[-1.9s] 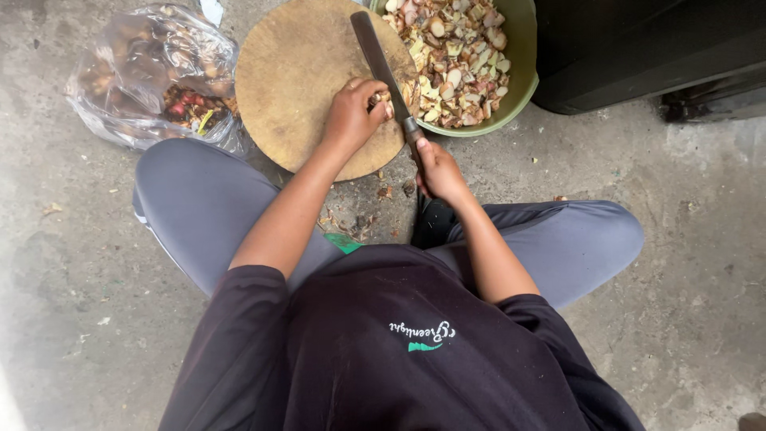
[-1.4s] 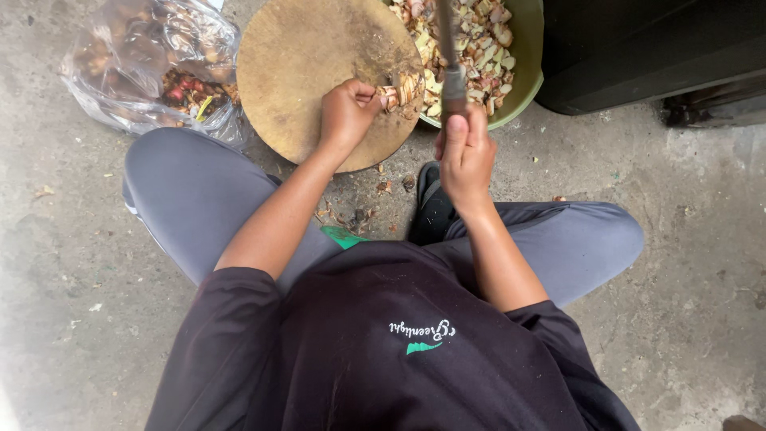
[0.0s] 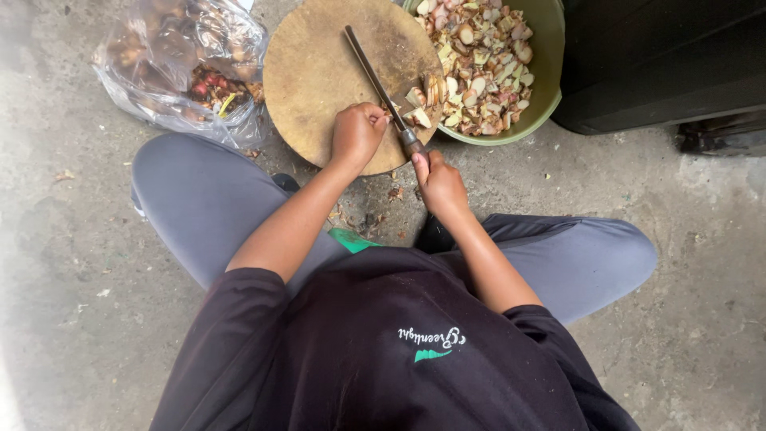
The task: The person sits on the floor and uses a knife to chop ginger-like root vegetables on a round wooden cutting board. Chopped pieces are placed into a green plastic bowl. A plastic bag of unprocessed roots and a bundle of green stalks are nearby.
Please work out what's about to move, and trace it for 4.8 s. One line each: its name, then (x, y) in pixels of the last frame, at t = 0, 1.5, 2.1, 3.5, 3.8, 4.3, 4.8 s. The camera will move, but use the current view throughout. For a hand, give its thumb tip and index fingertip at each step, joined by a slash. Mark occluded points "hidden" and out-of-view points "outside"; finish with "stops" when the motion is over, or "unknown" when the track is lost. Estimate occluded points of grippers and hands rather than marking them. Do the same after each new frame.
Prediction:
long knife with wooden handle: (388, 103) (398, 78) (443, 95) (442, 79) (426, 78) (409, 92) (450, 98)
ginger-like root: hidden hidden hidden hidden (232, 66) (365, 101) (379, 109)
left hand: (385, 118)/(381, 118) (392, 105)/(411, 79) (247, 71)/(233, 77) (270, 70)/(280, 89) (223, 75)/(228, 81) (352, 108)/(347, 90) (368, 127)/(365, 127)
right hand: (414, 151)/(425, 159) (435, 126)/(430, 155) (482, 140)/(478, 163) (450, 140)/(460, 151) (435, 132)/(447, 143) (431, 142)/(435, 152) (443, 165)/(446, 153)

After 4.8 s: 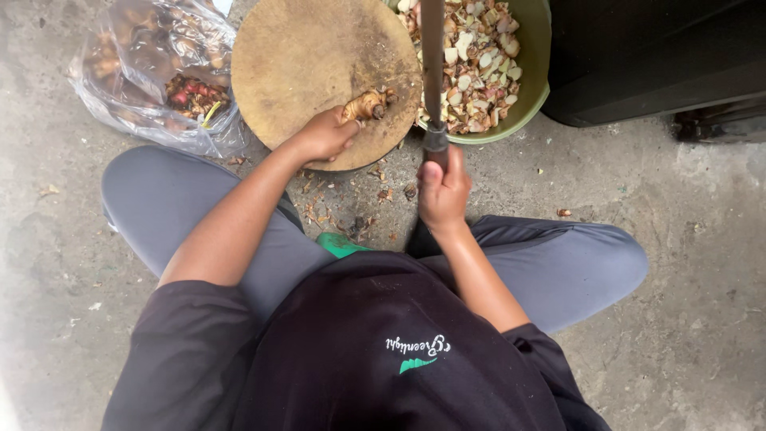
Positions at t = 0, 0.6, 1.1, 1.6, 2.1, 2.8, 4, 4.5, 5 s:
long knife with wooden handle: (433, 96) (466, 90) (450, 82) (439, 70) (404, 74) (399, 82) (416, 100) (419, 100) (393, 76)
ginger-like root: (365, 108) (363, 113) (373, 109) (367, 106) (370, 117) (375, 100) (380, 105) (379, 106) (370, 111)
left hand: (355, 127)/(352, 127) (358, 129)/(346, 130) (367, 125)/(356, 106) (366, 132)/(352, 109) (377, 143)/(365, 135) (365, 120)/(361, 104) (363, 131)/(366, 115) (362, 132)/(363, 119) (361, 116)/(359, 108)
right hand: (430, 165)/(433, 152) (442, 163)/(436, 148) (440, 158)/(435, 146) (445, 152)/(443, 140) (433, 140)/(426, 152) (425, 137)/(429, 147) (412, 146)/(422, 139) (416, 146)/(420, 144) (420, 143)/(423, 154)

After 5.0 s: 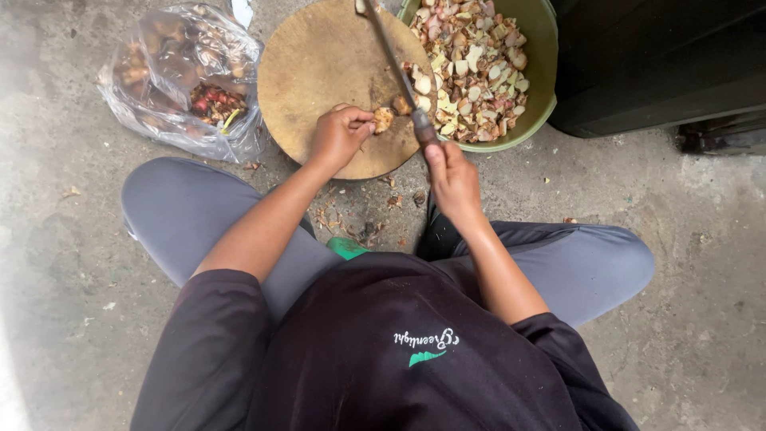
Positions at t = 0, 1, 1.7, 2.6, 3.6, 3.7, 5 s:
long knife with wooden handle: (406, 86) (402, 105) (437, 56) (447, 86) (418, 97) (414, 98) (408, 103)
clear plastic bag of roots: (182, 84) (182, 84) (201, 94) (182, 60) (174, 74) stops
ginger-like root: hidden hidden hidden hidden (236, 93) (240, 76) (374, 118)
left hand: (373, 125)/(371, 117) (375, 124)/(379, 117) (204, 100)/(211, 91) (185, 5)/outside (227, 56)/(221, 58) (231, 49)/(221, 47) (379, 148)/(369, 132)
right hand: (431, 151)/(433, 161) (430, 165)/(428, 179) (452, 115)/(450, 129) (451, 151)/(456, 166) (425, 160)/(451, 157) (424, 160)/(450, 153) (422, 151)/(435, 160)

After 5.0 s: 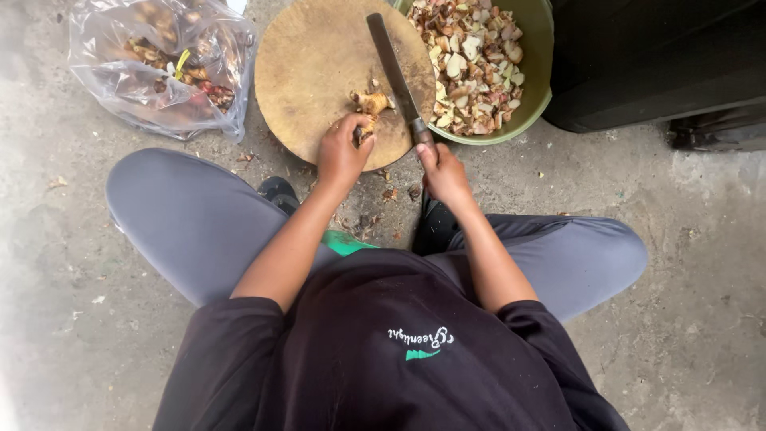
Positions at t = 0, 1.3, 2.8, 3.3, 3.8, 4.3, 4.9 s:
long knife with wooden handle: (403, 96) (403, 92) (425, 76) (438, 77) (453, 66) (406, 75) (426, 103)
clear plastic bag of roots: (163, 65) (163, 65) (163, 65) (163, 65) (163, 65) (163, 65) (187, 63)
ginger-like root: (369, 110) (385, 106) (400, 110) hidden hidden hidden hidden
left hand: (374, 140)/(364, 125) (380, 120)/(369, 102) (395, 113)/(392, 105) (394, 103)/(392, 80) (323, 110)/(297, 123) (249, 70)/(254, 71) (175, 43)/(168, 48)
right hand: (417, 144)/(430, 153) (431, 142)/(434, 153) (450, 147)/(448, 151) (443, 147)/(437, 158) (455, 125)/(457, 140) (420, 137)/(432, 149) (437, 162)/(450, 169)

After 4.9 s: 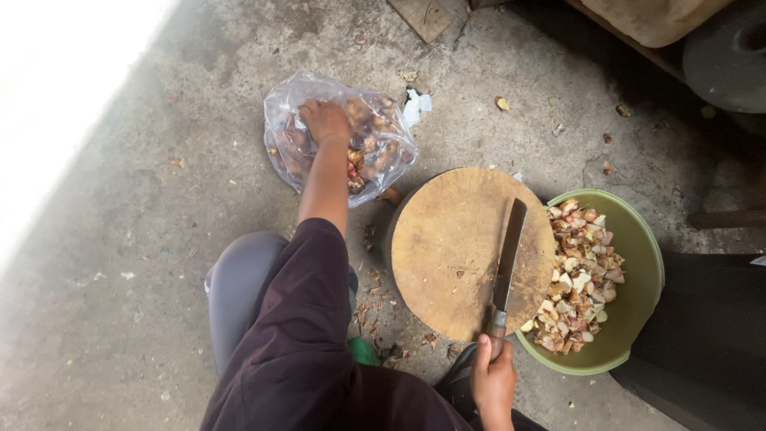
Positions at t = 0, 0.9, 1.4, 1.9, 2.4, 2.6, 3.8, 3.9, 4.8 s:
long knife with wooden handle: (503, 278) (482, 252) (556, 298) (554, 296) (563, 306) (488, 258) (561, 306) (486, 260) (491, 262)
clear plastic bag of roots: (340, 136) (331, 151) stops
ginger-like root: hidden (452, 231) (460, 271) (469, 274) (470, 276) (467, 269) (464, 267) stops
left hand: (337, 106)/(328, 104) (424, 221)/(430, 212) (444, 284)/(438, 292) (453, 285)/(450, 290) (458, 286)/(454, 293) (452, 270)/(452, 275) (455, 261)/(454, 263) (457, 260)/(455, 264) (450, 263)/(448, 248)
right hand: (484, 336)/(491, 346) (472, 308)/(467, 320) (511, 349)/(518, 337) (514, 353)/(513, 339) (517, 358)/(510, 340) (484, 316)/(487, 321) (517, 361)/(505, 341) (482, 318)/(480, 323) (491, 326)/(477, 334)

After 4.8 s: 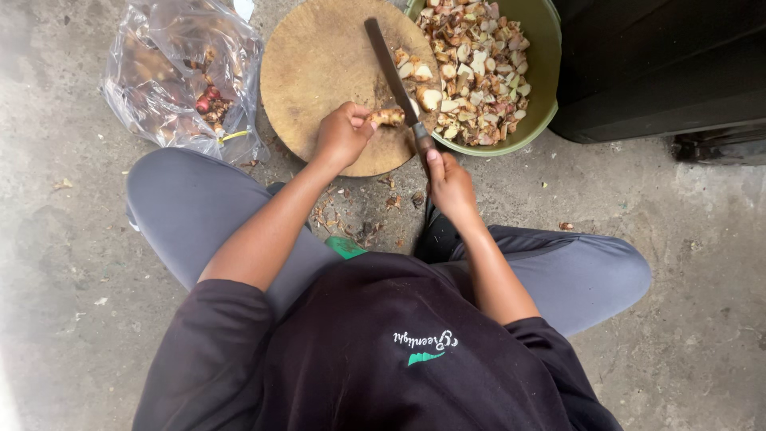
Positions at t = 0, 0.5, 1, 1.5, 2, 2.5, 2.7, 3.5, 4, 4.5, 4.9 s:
long knife with wooden handle: (401, 96) (397, 102) (400, 104) (394, 106) (390, 109) (469, 86) (486, 71) (438, 109) (411, 95) (414, 100) (428, 83)
clear plastic bag of roots: (184, 81) (184, 81) (184, 81) (184, 81) (184, 81) (193, 91) (200, 85) (183, 73) stops
ginger-like root: hidden hidden hidden hidden hidden hidden hidden hidden (245, 71) (386, 117) (388, 112)
left hand: (373, 125)/(366, 113) (385, 121)/(378, 118) (394, 122)/(384, 118) (387, 132)/(383, 126) (382, 125)/(383, 121) (195, 95)/(184, 88) (215, 118)/(217, 122) (231, 40)/(216, 43) (268, 72)/(265, 61) (383, 122)/(376, 100) (387, 128)/(378, 109)
right hand: (432, 152)/(430, 170) (424, 156)/(430, 162) (426, 159)/(435, 166) (426, 162)/(433, 170) (426, 162)/(428, 174) (479, 137)/(477, 154) (491, 133)/(489, 152) (449, 165)/(456, 178) (423, 146)/(429, 159) (426, 160)/(433, 168) (451, 153)/(450, 154)

